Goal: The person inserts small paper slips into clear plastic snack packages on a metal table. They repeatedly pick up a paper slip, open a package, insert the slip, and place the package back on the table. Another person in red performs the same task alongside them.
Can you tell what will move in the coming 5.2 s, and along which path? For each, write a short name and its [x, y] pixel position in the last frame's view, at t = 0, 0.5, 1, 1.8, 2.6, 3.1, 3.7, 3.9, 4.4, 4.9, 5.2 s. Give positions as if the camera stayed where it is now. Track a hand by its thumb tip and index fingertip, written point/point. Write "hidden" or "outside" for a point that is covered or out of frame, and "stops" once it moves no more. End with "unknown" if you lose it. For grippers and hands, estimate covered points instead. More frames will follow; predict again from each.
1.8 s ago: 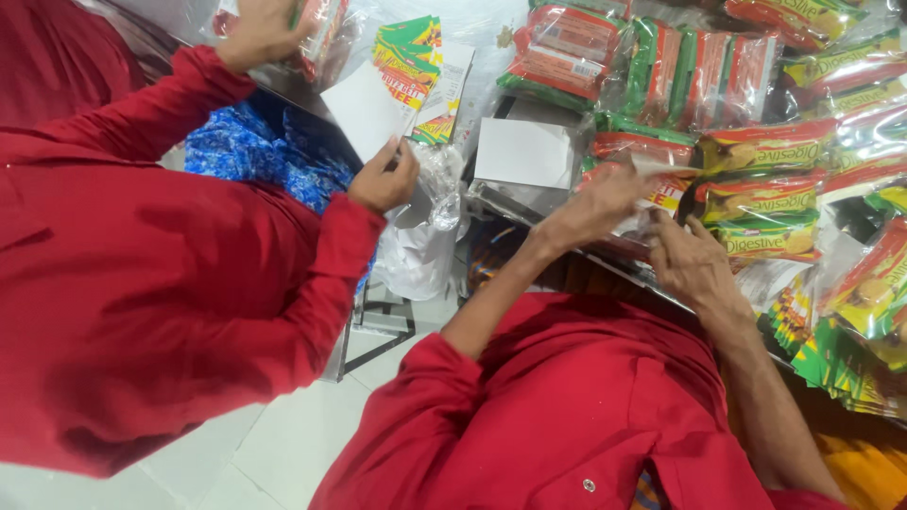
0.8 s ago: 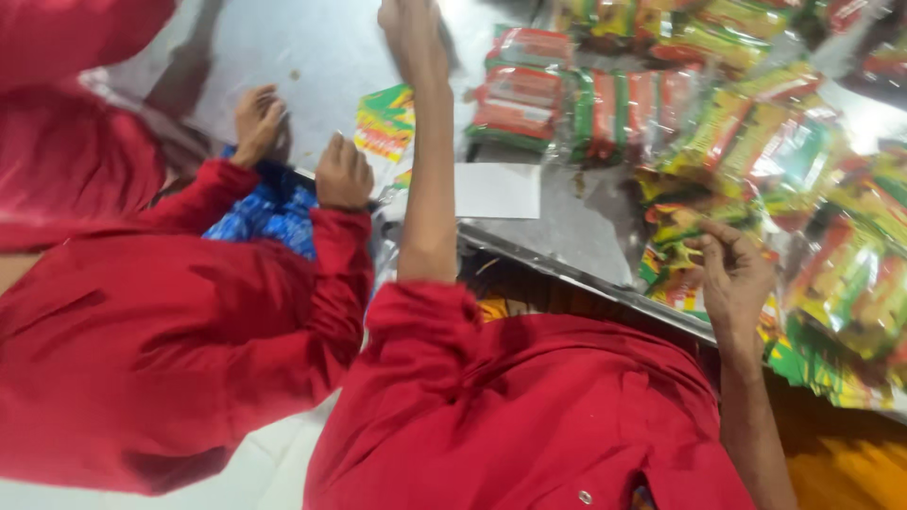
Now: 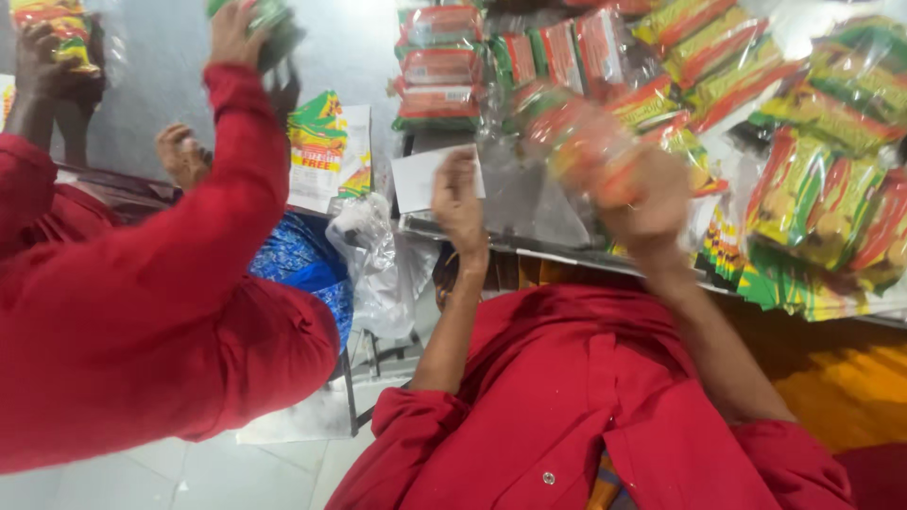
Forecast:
red and green biscuit multipack: [578, 142] [541, 196] [499, 171] [461, 160] stops
yellow, red and green biscuit multipack: [659, 130] [659, 130] [597, 154] [566, 157] stops
printed promotional paper slip: hidden [656, 239] [656, 239] [650, 240] [645, 227] [793, 151] [684, 195] [681, 204] [826, 198] [611, 151] [586, 137]
white backing paper: hidden hidden hidden hidden hidden hidden hidden hidden [700, 223] [699, 269] [696, 265]
left hand: [472, 166]/[469, 153] [519, 164]/[507, 135] [529, 226]/[541, 191] [589, 244]/[592, 219] [587, 246]/[590, 227] [654, 237]/[655, 217] [668, 232]/[672, 230] [670, 236]/[672, 231] [642, 246]/[636, 246] [657, 281]/[653, 263] [605, 169]/[606, 143]
right hand: [609, 177]/[621, 170] [688, 154]/[708, 143] [610, 165]/[644, 132] [667, 241]/[673, 212] [666, 230]/[675, 220] [765, 194]/[760, 198] [727, 224]/[775, 203] [680, 237]/[692, 222] [874, 211]/[861, 208] [686, 167]/[671, 161] [643, 163]/[630, 158]

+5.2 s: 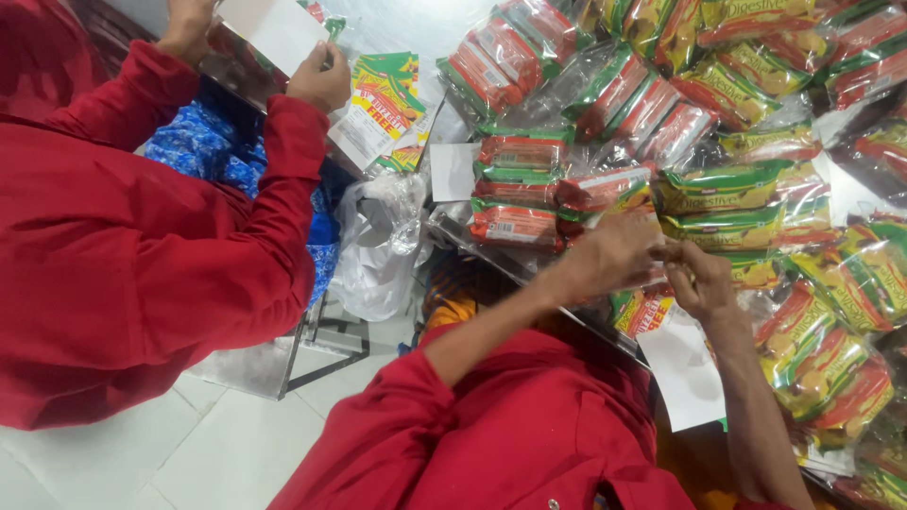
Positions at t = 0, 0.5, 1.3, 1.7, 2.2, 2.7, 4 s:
yellow, red and green biscuit multipack: [607, 213] [613, 235] [451, 7] hidden hidden hidden hidden
printed promotional paper slip: [638, 220] [611, 251] outside hidden hidden hidden hidden
white backing paper: [685, 371] [685, 371] [685, 371] [685, 371] [657, 350] [595, 318] hidden
left hand: [636, 254]/[647, 231] [612, 219]/[605, 180] [457, 74]/[443, 43] [570, 269]/[574, 257] [609, 334]/[605, 309] [589, 305]/[584, 290] [403, 237]/[379, 224]
right hand: [669, 262]/[659, 252] [654, 278]/[674, 268] [676, 283]/[675, 277] [690, 359]/[716, 342] [633, 374]/[669, 343] [600, 325]/[601, 319] [648, 320]/[662, 289]

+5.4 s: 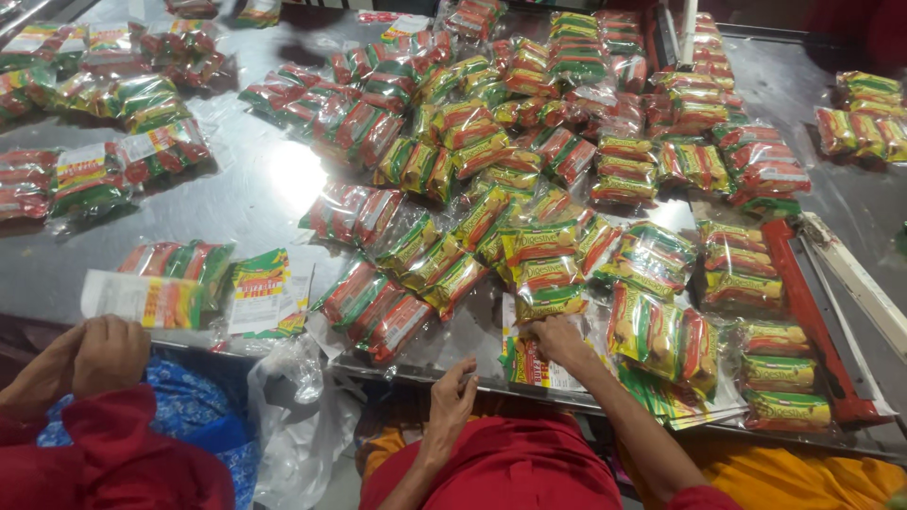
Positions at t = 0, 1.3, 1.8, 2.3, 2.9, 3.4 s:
printed promotional paper slip: [546, 363] [560, 288] [530, 345] [518, 349] [523, 348] [554, 349]
left hand: [476, 375]/[473, 358] [536, 354]/[542, 351] [533, 359]/[533, 355] [534, 374]/[534, 368] [531, 378]/[533, 378] [537, 375]/[541, 378]
right hand: [539, 348]/[534, 334] [585, 306]/[586, 301] [543, 357]/[545, 341] [553, 364]/[543, 359] [553, 375]/[550, 362] [561, 367]/[558, 358]

